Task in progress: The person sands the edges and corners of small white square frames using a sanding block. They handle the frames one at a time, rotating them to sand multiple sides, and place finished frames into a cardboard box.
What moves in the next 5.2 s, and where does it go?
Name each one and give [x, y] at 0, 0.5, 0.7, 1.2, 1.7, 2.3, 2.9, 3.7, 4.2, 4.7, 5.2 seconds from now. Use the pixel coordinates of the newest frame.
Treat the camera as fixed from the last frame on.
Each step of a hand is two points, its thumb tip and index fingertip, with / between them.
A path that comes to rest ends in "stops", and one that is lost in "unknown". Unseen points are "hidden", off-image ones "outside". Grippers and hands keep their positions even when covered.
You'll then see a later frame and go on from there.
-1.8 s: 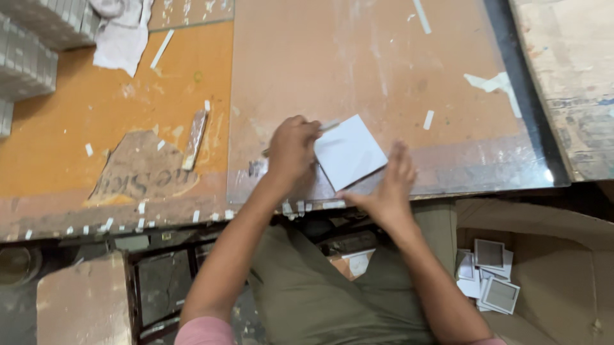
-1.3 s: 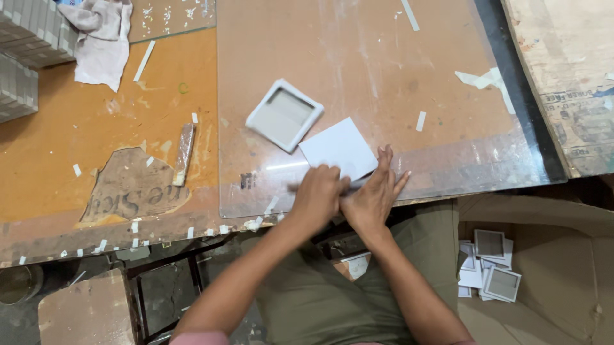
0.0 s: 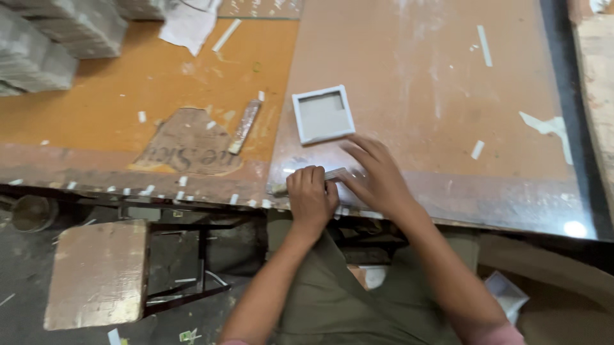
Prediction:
small white square frame: [323, 114] [315, 114] [315, 118] [355, 127] [380, 187] [376, 190] [383, 197] [373, 183] [374, 183] [375, 175] [376, 186]
flat sanding block: [307, 182] [301, 183] [299, 184] [297, 186] [340, 160] [336, 164] [363, 294] [341, 150] [354, 175] [352, 206] [342, 153]
left hand: [327, 182]/[324, 178] [315, 180]/[310, 171] [316, 180]/[310, 170] [310, 182]/[308, 171] [360, 154]/[366, 135] [363, 158]/[366, 145] [378, 310]/[410, 297] [372, 143]/[374, 126] [378, 175]/[385, 160] [371, 211]/[381, 191] [367, 148]/[364, 133]
right hand: [345, 178]/[347, 148] [302, 140]/[303, 121] [305, 154]/[304, 125] [328, 139]/[347, 126] [381, 154]/[368, 180] [378, 164]/[364, 182] [388, 167]/[373, 180] [385, 176]/[362, 187] [386, 177]/[364, 183] [389, 172]/[367, 183] [371, 193]/[369, 178]

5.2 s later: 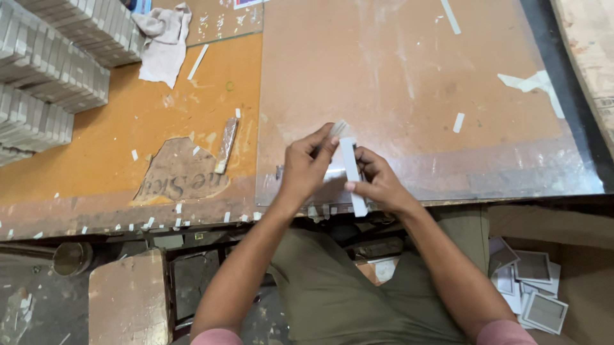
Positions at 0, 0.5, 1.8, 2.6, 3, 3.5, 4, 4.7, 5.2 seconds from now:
small white square frame: [353, 176] [345, 163] [342, 165] [351, 172] [350, 178] [352, 177] [348, 174] [317, 169] [317, 155]
flat sanding block: [315, 150] [320, 191] [321, 187] [330, 210] [302, 160] [308, 169] [294, 166] [268, 175] [298, 192]
white square frame with half-grey insert: hidden hidden hidden hidden hidden [367, 124] [367, 124] [367, 124] [379, 99]
left hand: [337, 141]/[333, 126] [340, 191]/[346, 175] [343, 179]/[329, 147] [353, 208]/[328, 166] [326, 147]/[326, 127] [339, 159]/[340, 137] [319, 147]/[321, 131] [283, 153]/[276, 150] [306, 179]/[304, 186]
right hand: [348, 185]/[346, 169] [332, 203]/[337, 186] [375, 188]/[343, 180] [389, 189]/[363, 187] [369, 202]/[354, 196] [365, 202]/[354, 195] [366, 202]/[356, 200] [338, 170]/[348, 155] [331, 159]/[340, 124]

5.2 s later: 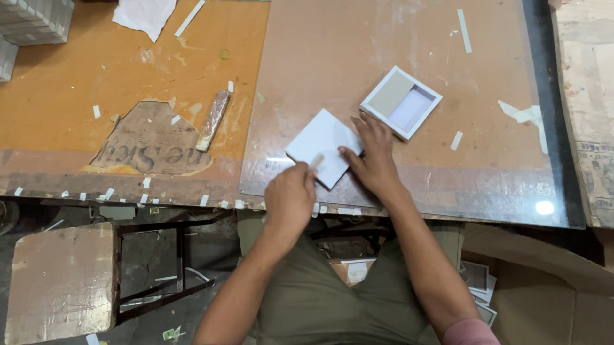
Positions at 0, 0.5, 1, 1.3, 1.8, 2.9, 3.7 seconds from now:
small white square frame: [324, 148] [335, 151] [331, 139] [338, 154] [326, 153] [336, 153] [334, 161]
flat sanding block: [299, 185] [315, 110] [316, 184] [307, 128] [309, 186] [299, 132] [301, 147]
white square frame with half-grey insert: [401, 103] [411, 94] stops
left hand: [311, 172]/[306, 179] [329, 115]/[340, 107] [330, 177]/[339, 169] [331, 128]/[335, 119] [322, 194]/[334, 187] [315, 116]/[315, 106] [317, 140]/[320, 131]
right hand: [338, 155]/[354, 120] [328, 186]/[365, 127] [335, 185]/[370, 125] [336, 195]/[376, 126] [339, 197]/[367, 132] [339, 194]/[369, 127] [341, 199]/[363, 131]

